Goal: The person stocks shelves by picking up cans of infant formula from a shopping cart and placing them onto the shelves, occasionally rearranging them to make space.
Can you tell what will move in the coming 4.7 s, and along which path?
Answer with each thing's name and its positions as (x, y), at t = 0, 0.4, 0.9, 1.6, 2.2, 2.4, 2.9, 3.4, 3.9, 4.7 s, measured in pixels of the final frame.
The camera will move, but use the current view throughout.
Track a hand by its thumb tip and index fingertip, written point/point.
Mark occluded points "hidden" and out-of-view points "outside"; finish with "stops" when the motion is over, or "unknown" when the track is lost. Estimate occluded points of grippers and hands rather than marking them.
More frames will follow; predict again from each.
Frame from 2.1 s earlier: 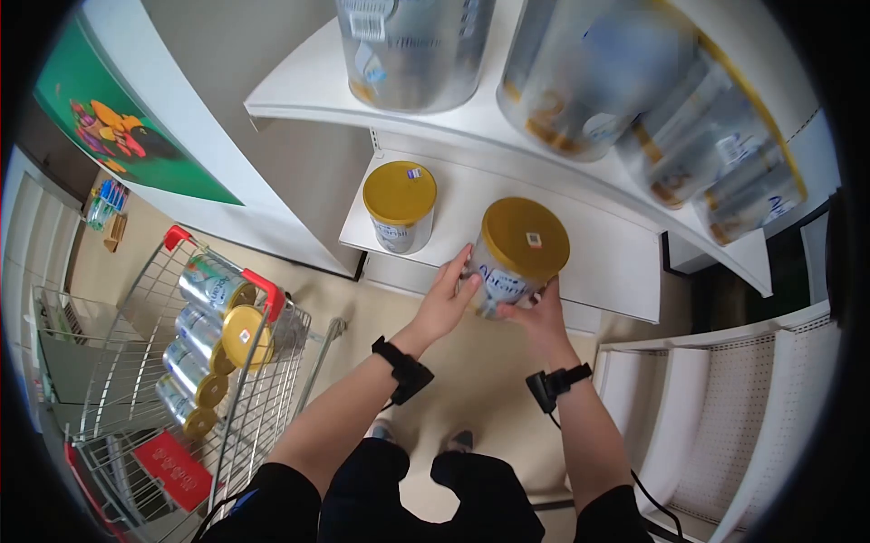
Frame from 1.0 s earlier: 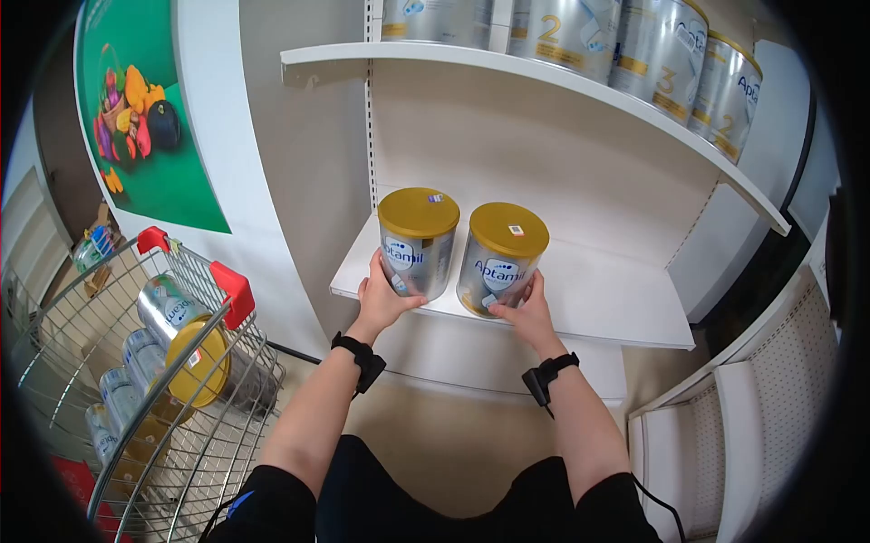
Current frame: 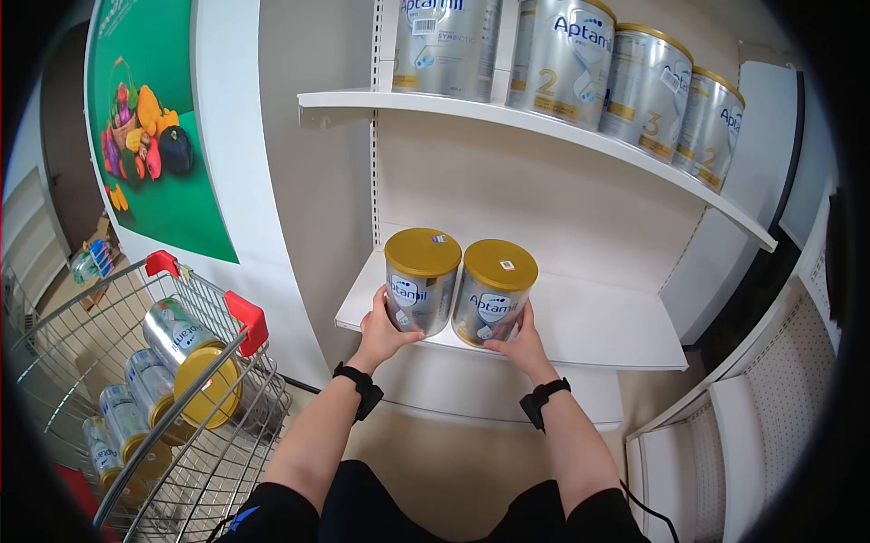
silver Aptamil can with gold lid: (228, 391) (228, 391) (228, 391) (215, 376) (273, 176) (590, 294) (638, 343) (578, 298) (564, 303) (559, 304)
left hand: (423, 337)/(386, 286) (422, 337)/(381, 289) (324, 206)/(310, 162) (175, 385)/(193, 387) (244, 137)/(237, 151) (468, 210)/(502, 247) (668, 362)/(578, 307) (539, 299)/(554, 262) (543, 296)/(554, 269) (547, 296)/(547, 271)
right hand: (483, 346)/(518, 297) (495, 346)/(535, 304) (377, 299)/(392, 254) (232, 354)/(246, 349) (400, 99)/(383, 122) (665, 230)/(600, 245) (661, 384)/(640, 326) (576, 330)/(598, 294) (564, 332)/(584, 288) (559, 335)/(578, 290)

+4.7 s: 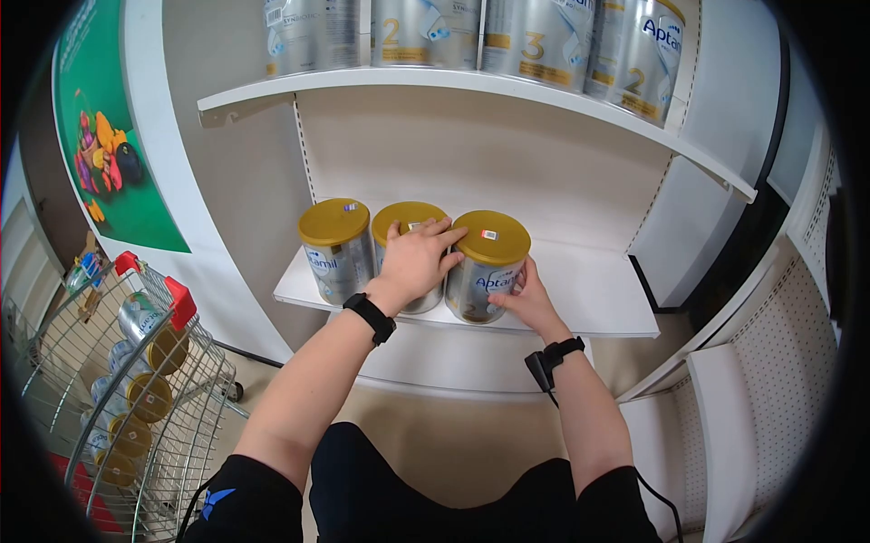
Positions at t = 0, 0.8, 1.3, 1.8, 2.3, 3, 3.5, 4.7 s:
silver Aptamil can with gold lid: (485, 266) (474, 253) stops
silver Aptamil can with plain gold lid: (152, 330) (152, 330) (152, 330) (152, 326) (104, 281) (564, 367) (587, 269) (545, 263)
left hand: (459, 257)/(460, 230) (484, 268)/(503, 215) (69, 317)/(70, 301) (120, 322)/(123, 309) (64, 286)/(74, 290) (571, 467)/(503, 259) (568, 301)/(549, 206) (547, 253)/(550, 220)
right hand: (488, 299)/(514, 250) (545, 273)/(567, 247) (103, 325)/(109, 301) (160, 333)/(170, 346) (118, 273)/(126, 268) (658, 369)/(674, 291) (582, 335)/(597, 267) (577, 298)/(605, 271)

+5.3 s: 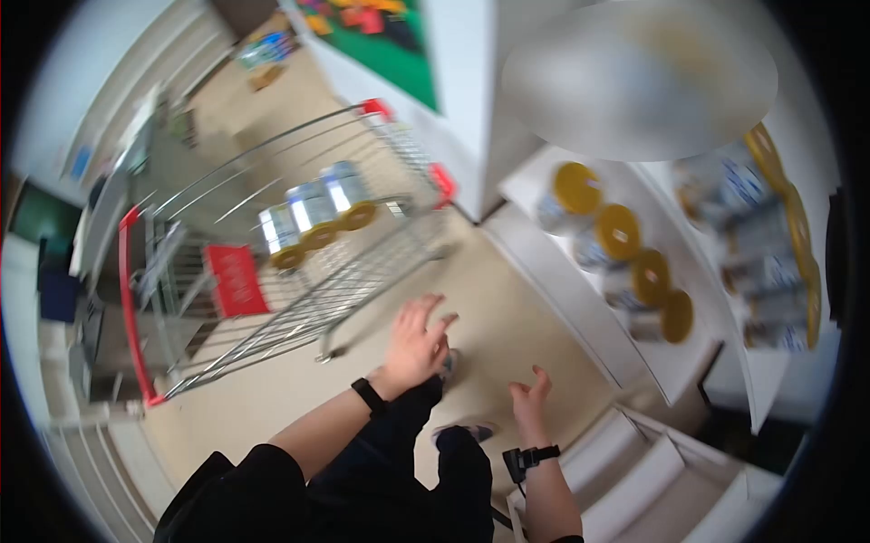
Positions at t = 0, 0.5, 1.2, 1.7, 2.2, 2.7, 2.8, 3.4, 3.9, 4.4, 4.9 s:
silver Aptamil can with gold lid: (348, 195) (348, 195) (348, 195) (336, 182) (305, 149) (339, 92) (385, 113) (600, 359) (524, 337) (534, 263) (538, 257)
wire shopping cart with red trim: (285, 251) (269, 242) (243, 232) (251, 220) stops
left hand: (443, 340)/(455, 316) (310, 290)/(308, 280) (315, 243)/(319, 243) (332, 199)/(322, 198) (290, 155)/(293, 148) (273, 117)/(315, 50) (295, 134)/(359, 60) (609, 363)/(587, 253) (503, 304)/(497, 305) (519, 255)/(521, 247) (527, 247)/(529, 240)
right hand: (511, 382)/(534, 367) (357, 259)/(366, 234) (335, 205)/(347, 185) (343, 177)/(370, 179) (319, 131)/(331, 144) (428, 54)/(410, 113) (491, 82)/(468, 142) (646, 376)/(684, 311) (513, 369)/(573, 327) (526, 282)/(555, 268) (534, 272)/(558, 262)

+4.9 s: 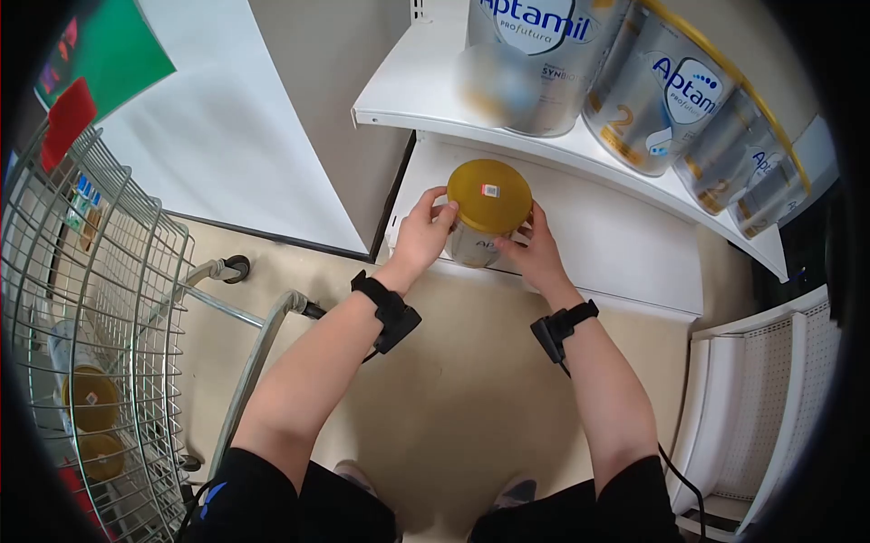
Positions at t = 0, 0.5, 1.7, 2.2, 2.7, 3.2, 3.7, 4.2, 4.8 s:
silver Aptamil can with gold lid: (84, 384) (84, 384) (84, 384) (81, 369) hidden hidden hidden hidden (752, 407)

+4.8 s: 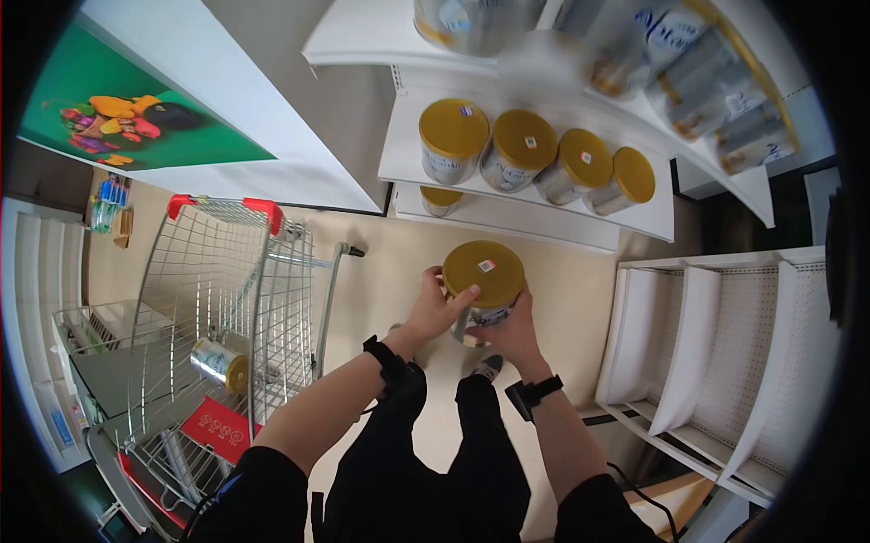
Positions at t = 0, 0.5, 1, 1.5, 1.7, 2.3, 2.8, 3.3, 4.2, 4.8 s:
silver Aptamil can with gold lid: (440, 200) (440, 200) (466, 200) stops
silver Aptamil can with gold lid: (483, 291) (514, 218) (515, 212) stops
silver Aptamil can with gold lid: (220, 365) (220, 365) (220, 365) (220, 365) (220, 365) (220, 365) (220, 365) (221, 363) (174, 309) (522, 413)
left hand: (473, 284)/(445, 272) (431, 196)/(415, 187) (455, 192)/(447, 186) (462, 193)/(453, 185) (464, 193)/(455, 186) (448, 202)/(435, 201) (335, 274)/(323, 241) (218, 376)/(217, 388) (149, 349)/(137, 331) (549, 508)/(600, 450)
right hand: (468, 333)/(516, 279) (508, 233)/(537, 212) (508, 226)/(531, 204) (508, 224)/(529, 201) (509, 223)/(527, 201) (520, 237)/(549, 221) (328, 282)/(323, 248) (207, 377)/(212, 357) (165, 345)/(166, 315) (515, 467)/(584, 396)

